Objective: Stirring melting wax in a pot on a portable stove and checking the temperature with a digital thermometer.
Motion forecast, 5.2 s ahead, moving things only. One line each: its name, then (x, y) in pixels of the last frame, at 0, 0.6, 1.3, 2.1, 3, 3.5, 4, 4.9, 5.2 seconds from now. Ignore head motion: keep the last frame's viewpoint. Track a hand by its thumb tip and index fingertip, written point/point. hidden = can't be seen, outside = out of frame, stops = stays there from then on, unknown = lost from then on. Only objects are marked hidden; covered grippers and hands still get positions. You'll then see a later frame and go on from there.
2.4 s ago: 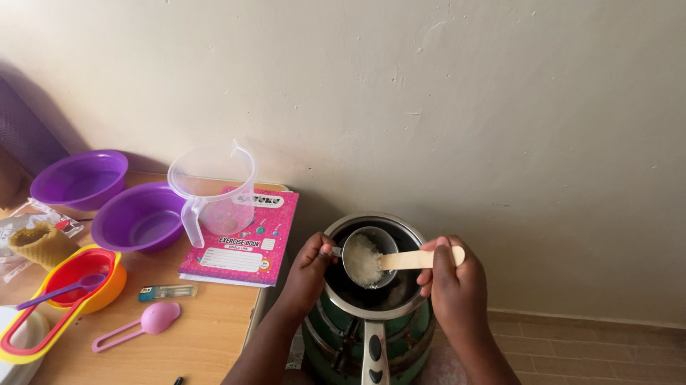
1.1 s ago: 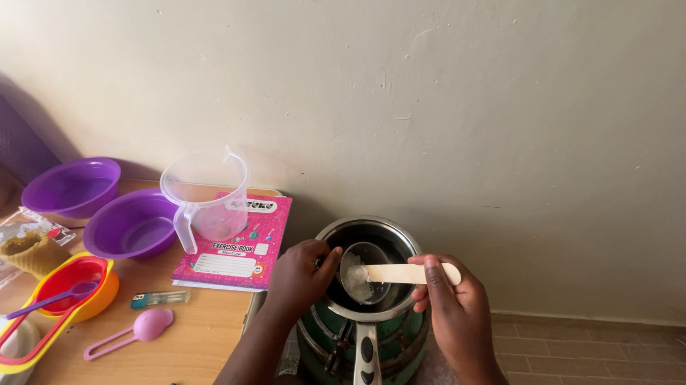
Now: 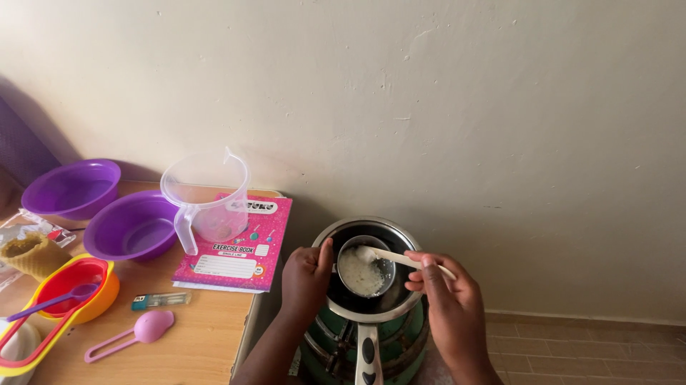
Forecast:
wooden stirring stick: (407, 261) (405, 274) (402, 281) (395, 279) (408, 287) (401, 269) (390, 284) (393, 276) (391, 288)
right hand: (429, 260)/(411, 257) (421, 276)/(415, 285) (424, 270)/(404, 274) (405, 288)/(391, 279) (428, 266)/(408, 276) (426, 267)/(409, 264) (404, 287)/(389, 293) (401, 280)/(394, 280) (395, 291)/(396, 292)

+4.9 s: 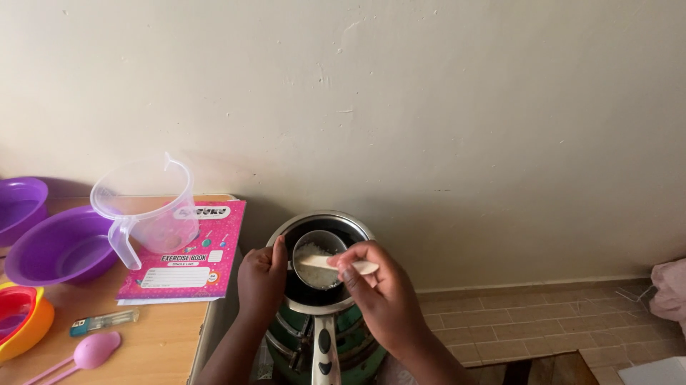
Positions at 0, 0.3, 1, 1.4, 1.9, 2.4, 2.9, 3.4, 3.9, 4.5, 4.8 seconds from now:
wooden stirring stick: (337, 263) (336, 275) (342, 248) (353, 259) (351, 247) (353, 242) (355, 249) (340, 253) (339, 260) (338, 252) (351, 259)
left hand: (280, 241)/(265, 275) (278, 240)/(267, 278) (278, 241)/(266, 277) (276, 242)/(268, 280) (273, 230)/(260, 266) (276, 228)/(257, 260) (295, 237)/(259, 259) (286, 233)/(265, 263) stops
right hand: (343, 266)/(338, 267) (340, 277)/(342, 278) (347, 251)/(330, 248) (361, 241)/(354, 254) (368, 234)/(354, 241) (369, 229)/(353, 236) (371, 236)/(356, 242) (358, 245)/(349, 252) (341, 261)/(340, 259) (343, 237)/(340, 246) (369, 229)/(361, 253)

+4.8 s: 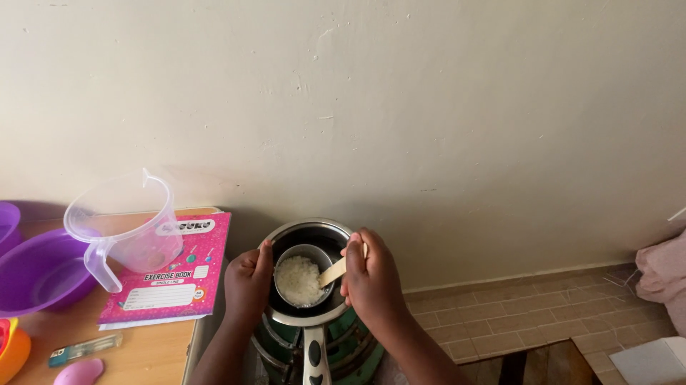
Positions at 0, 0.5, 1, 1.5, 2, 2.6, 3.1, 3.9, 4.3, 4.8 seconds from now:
wooden stirring stick: (338, 268) (337, 261) (313, 270) (323, 263) (325, 259) (335, 274) (340, 299) (338, 303) (335, 298) (328, 297)
left hand: (267, 244)/(255, 279) (269, 246)/(252, 277) (266, 248)/(250, 278) (267, 248)/(251, 280) (262, 247)/(252, 279) (268, 246)/(254, 278) (268, 245)/(257, 276) (276, 252)/(271, 275) (275, 252)/(270, 270) (273, 253)/(269, 268)
right hand: (353, 237)/(347, 261) (356, 240)/(344, 255) (315, 271)/(314, 262) (323, 268)/(318, 255) (332, 238)/(331, 243) (342, 261)/(337, 278) (334, 315)/(339, 305) (331, 323)/(333, 314) (335, 318)/(332, 316) (324, 329)/(320, 328)

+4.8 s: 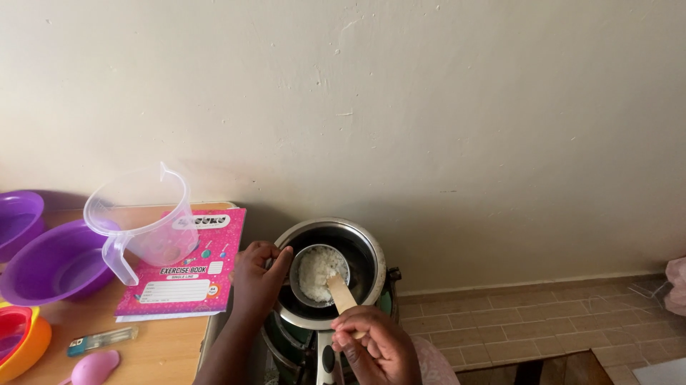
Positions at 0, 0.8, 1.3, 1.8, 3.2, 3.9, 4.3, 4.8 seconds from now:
wooden stirring stick: (345, 302) (354, 306) (357, 306) (359, 306) (349, 306) (341, 309) stops
left hand: (288, 251)/(284, 266) (278, 245)/(282, 263) (278, 244)/(281, 264) (278, 244)/(281, 264) (277, 245)/(281, 266) (278, 246)/(281, 266) (268, 240)/(270, 259) (183, 264)/(176, 287)
right hand: (341, 336)/(336, 334) (351, 336)/(350, 333) (350, 336)/(354, 333) (351, 339)/(357, 334) (372, 341)/(366, 335) (371, 343)/(364, 331) (374, 335)/(369, 324) (401, 321)/(406, 300)

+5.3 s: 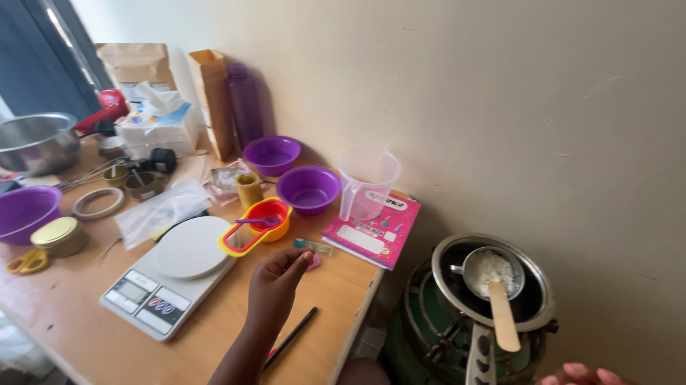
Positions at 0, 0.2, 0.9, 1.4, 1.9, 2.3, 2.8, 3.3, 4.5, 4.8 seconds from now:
digital probe thermometer: hidden outside outside outside outside (264, 374) (423, 341) (512, 343) outside outside
black probe cover with red clip: (293, 335) (293, 335) (293, 335) (293, 335) (266, 368) (304, 371) (451, 345) (490, 249) (426, 230) (398, 212)
left hand: (311, 256)/(316, 258) (278, 260)/(291, 261) (203, 283)/(224, 286) (196, 314)/(213, 319) outside/(257, 374) (304, 381)/(303, 368) (460, 359)/(452, 346) (503, 297)/(508, 311) (430, 234)/(435, 233) (404, 220)/(401, 228)
right hand: (591, 357)/(563, 349) (522, 364)/(505, 340) (346, 341)/(339, 333) (282, 342)/(272, 333) (280, 368)/(272, 370) (327, 378)/(321, 365) (470, 355)/(461, 342) (543, 358)/(546, 336) outside outside

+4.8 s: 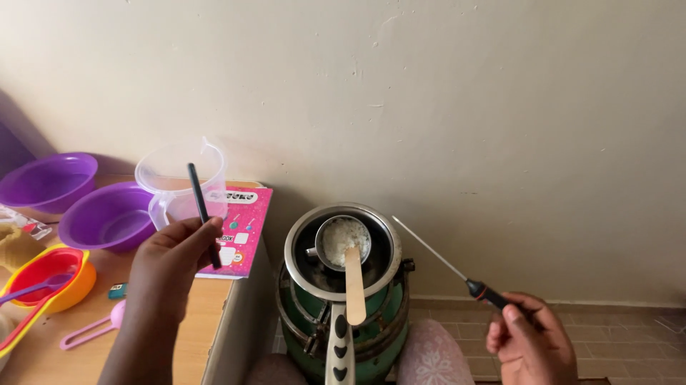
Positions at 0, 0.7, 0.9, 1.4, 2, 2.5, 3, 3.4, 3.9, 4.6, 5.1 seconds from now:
wooden stirring stick: (355, 286) (355, 286) (355, 286) (355, 286) (370, 247) (360, 275) stops
digital probe thermometer: (491, 296) (454, 258) (454, 257) (458, 261) (467, 265) (458, 256) (418, 238) (405, 242) (405, 244) stops
black probe cover with red clip: (204, 215) (183, 297) (185, 303) (189, 318) stops
left hand: (218, 221)/(219, 231) (199, 319)/(171, 311) (216, 285)/(215, 283) (305, 257)/(310, 248) (314, 259)/(311, 255) (307, 261)/(307, 252) stops
right hand: (511, 311)/(506, 298) (467, 248)/(465, 254) (468, 246)/(465, 255) (472, 251)/(468, 256) (482, 256)/(477, 261) (473, 253)/(467, 250) (430, 232)/(431, 231) (417, 235)/(416, 233) (419, 243)/(416, 238) (424, 241)/(420, 236) (423, 246)/(418, 234)

